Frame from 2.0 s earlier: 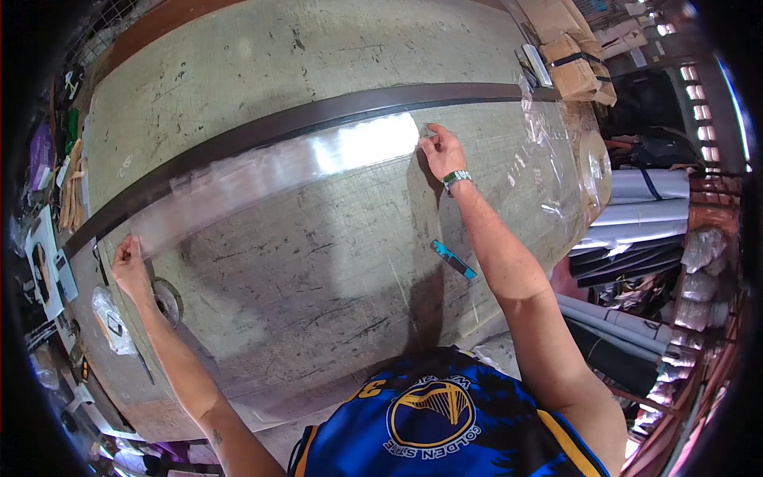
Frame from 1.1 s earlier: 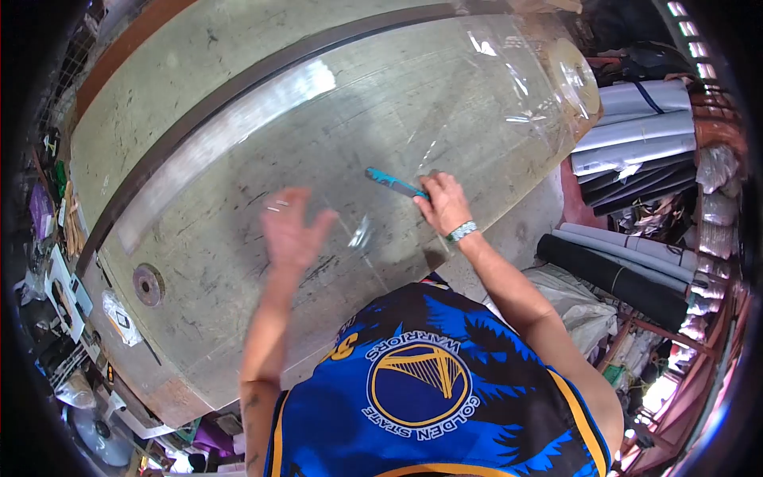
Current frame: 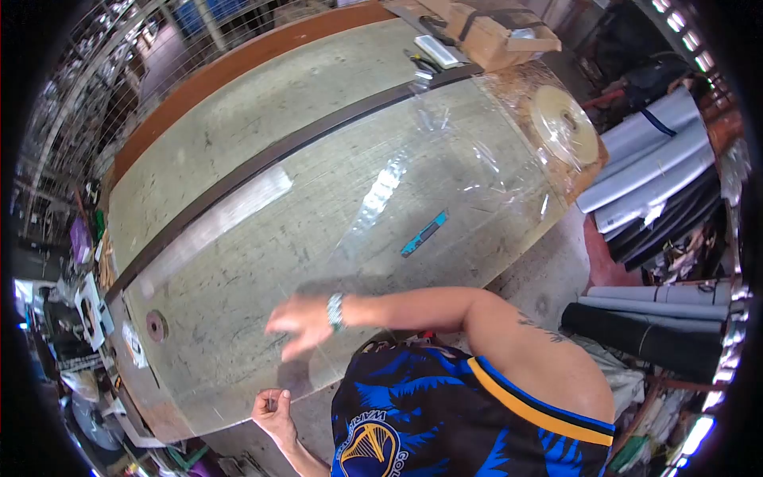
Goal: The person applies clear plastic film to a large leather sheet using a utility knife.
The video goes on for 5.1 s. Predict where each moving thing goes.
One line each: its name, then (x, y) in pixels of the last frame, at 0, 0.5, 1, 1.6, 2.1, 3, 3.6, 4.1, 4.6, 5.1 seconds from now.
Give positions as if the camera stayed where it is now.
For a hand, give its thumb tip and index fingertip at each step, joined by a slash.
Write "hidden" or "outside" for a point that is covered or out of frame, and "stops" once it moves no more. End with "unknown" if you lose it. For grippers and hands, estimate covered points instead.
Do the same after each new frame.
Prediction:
long clear film with roll: (352, 244) (247, 391) (233, 375) (226, 354) (219, 356) (234, 345) (243, 348) (298, 314) stops
left hand: (285, 393)/(279, 397) (208, 412)/(210, 410) (167, 389)/(166, 391) (163, 384)/(157, 386) (163, 382)/(161, 385) (165, 381)/(161, 383) (163, 381)/(157, 384) (289, 319)/(299, 305) stops
right hand: (289, 357)/(269, 330) (286, 354)/(287, 349) (272, 333)/(274, 329) (272, 321)/(275, 318) (274, 324)/(279, 318) (310, 301)/(316, 292) (310, 301)/(313, 287) (311, 302)/(308, 277) (312, 292)/(308, 273) (432, 243)/(425, 237)

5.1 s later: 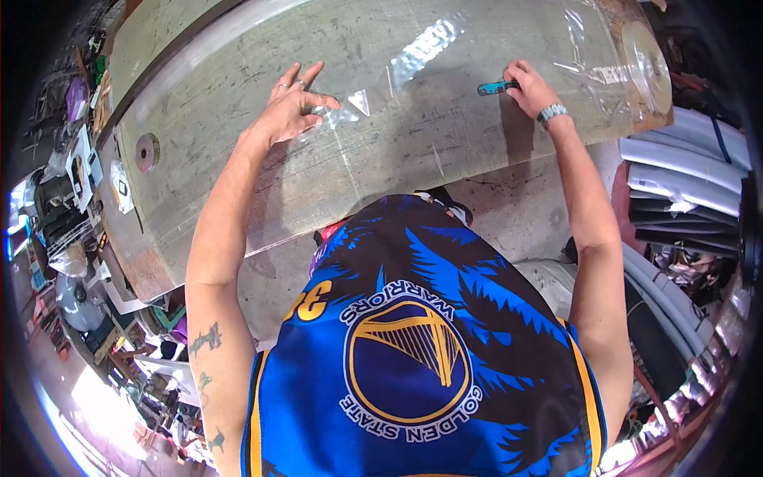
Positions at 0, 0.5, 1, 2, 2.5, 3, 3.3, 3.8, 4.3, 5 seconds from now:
teal utility knife: (498, 87) (428, 147) (357, 144) (351, 126) (440, 98) (396, 70) (422, 82) stops
clear plastic film strip: hidden hidden hidden hidden hidden (224, 188) (233, 189) (325, 118) (255, 33) (257, 48)
long clear film with roll: (339, 117) (330, 119) (309, 134) (309, 133) (352, 102) (579, 42) stops
left hand: (315, 124)/(335, 105) (315, 122)/(336, 103) (313, 122)/(335, 104) (312, 123)/(335, 102) (308, 133)/(333, 106) (316, 161)/(301, 131) (318, 166)/(309, 164) (231, 176)/(227, 170) (129, 112)/(128, 118) (139, 111)/(133, 118)
right hand: (511, 85)/(506, 75) (404, 134)/(406, 137) (333, 136)/(336, 135) (320, 123)/(329, 123) (407, 100)/(413, 92) (392, 77)/(394, 57) (341, 140)/(334, 116) (334, 48)/(338, 47) outside outside

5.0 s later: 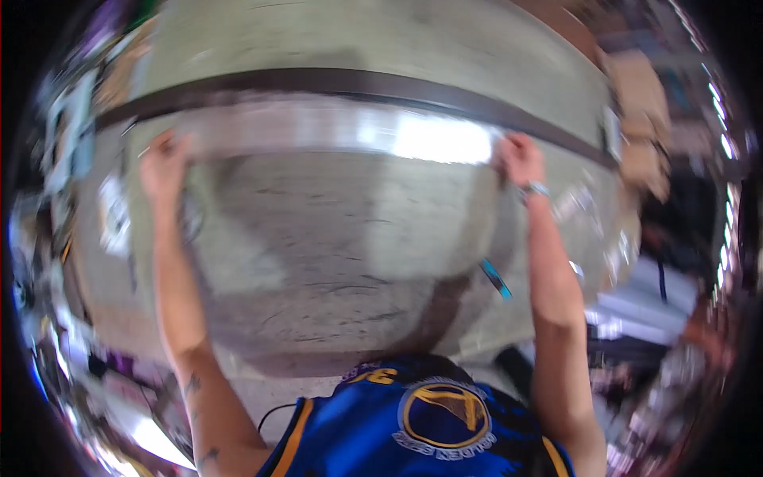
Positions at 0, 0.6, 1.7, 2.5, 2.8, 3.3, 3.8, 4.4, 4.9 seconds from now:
clear plastic film strip: (340, 128) (336, 113) (342, 106) stops
long clear film with roll: (575, 203) (575, 203) (542, 287) (349, 372) (288, 342) (260, 309) (254, 308) (261, 310) (308, 305)
left hand: (186, 136)/(170, 134) (176, 129)/(164, 123) (481, 358)/(472, 358) (251, 378)/(248, 377) (175, 327)/(173, 328) (152, 295)/(141, 291) (148, 295)/(137, 292) (146, 294)/(137, 291) (146, 291)/(144, 288)
right hand: (506, 143)/(509, 140) (527, 243)/(530, 234) (505, 349)/(504, 312) (455, 343)/(458, 337) (423, 315)/(424, 311) (407, 299)/(408, 298) (407, 298)/(407, 298) (407, 300)/(407, 300) (419, 299)/(424, 298)

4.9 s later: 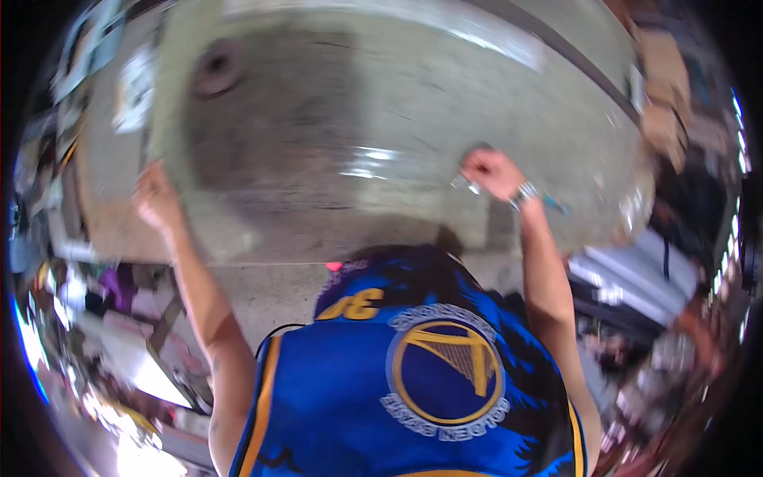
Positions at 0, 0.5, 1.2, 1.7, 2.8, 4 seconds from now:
teal utility knife: (553, 204) (553, 204) (553, 204) (553, 204) (546, 212) (492, 201)
long clear film with roll: (352, 163) (397, 162) (403, 168) (462, 171) (504, 176) (442, 161)
left hand: (158, 164)/(154, 166) (161, 160)/(153, 160) (152, 154)/(141, 157) (471, 173)/(492, 173) (469, 174)/(489, 168) (463, 169)/(487, 163)
right hand: (466, 174)/(470, 174) (492, 173)/(500, 171) (493, 173)/(501, 167) (489, 172)/(497, 154) (560, 222)/(565, 218) (495, 192)/(488, 185)

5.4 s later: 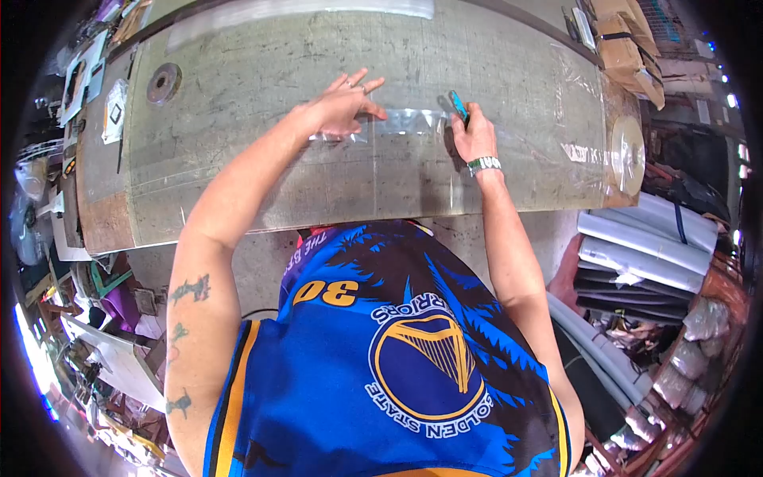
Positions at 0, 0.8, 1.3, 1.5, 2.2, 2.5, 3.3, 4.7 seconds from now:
teal utility knife: (459, 107) (452, 124) (452, 124) (452, 124) (452, 124) (452, 124) (446, 118) (423, 64)
clear plastic film strip: (244, 143) (248, 170) (341, 70) (313, 9) (294, 23) (306, 25) (300, 6) (300, 6)
long clear film with roll: (417, 120) (417, 120) (417, 120) (417, 120) (417, 120) (417, 120) (417, 120) (315, 187)
left hand: (352, 129)/(382, 114) (384, 152)/(372, 147) (208, 110)/(206, 106) (173, 42)/(171, 45) (173, 36)/(166, 41) (173, 34)/(171, 39) (413, 109)/(412, 85) (251, 186)/(245, 186)
right hand: (456, 119)/(463, 111) (387, 155)/(384, 140) (468, 32)/(471, 38) (454, 3)/(457, 8) (434, 14)/(440, 18) (427, 9)/(438, 10) (460, 141)/(468, 133) (385, 185)/(383, 175)

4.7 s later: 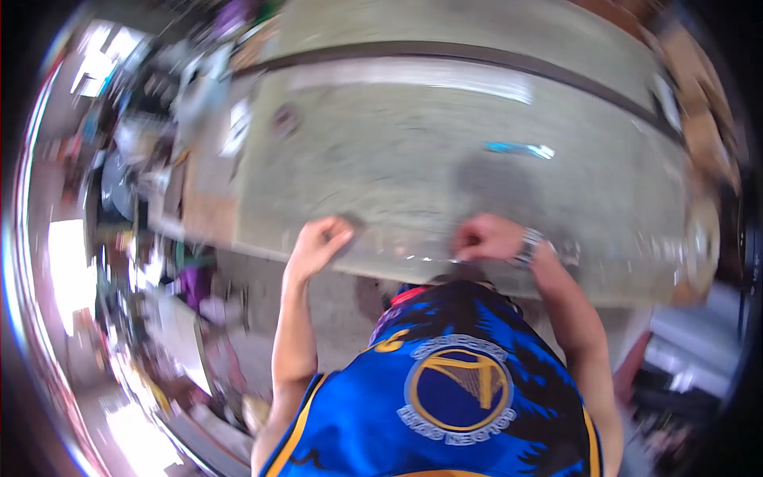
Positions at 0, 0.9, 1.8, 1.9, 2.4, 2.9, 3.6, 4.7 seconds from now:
long clear film with roll: (403, 248) (337, 192) (333, 187) (333, 186) (367, 186) (388, 185) (413, 181) (467, 194)
left hand: (349, 235)/(345, 233) (245, 182)/(230, 181) (243, 175)/(233, 177) (242, 174)/(232, 176) (246, 175)/(238, 178) (247, 172)/(238, 176) (284, 151)/(271, 144) (453, 189)/(478, 184)
right hand: (459, 261)/(460, 251) (453, 194)/(456, 195) (463, 194)/(466, 193) (463, 194)/(466, 193) (477, 196)/(485, 197) (491, 196)/(502, 193) (492, 197)/(508, 191) (519, 154)/(518, 143)

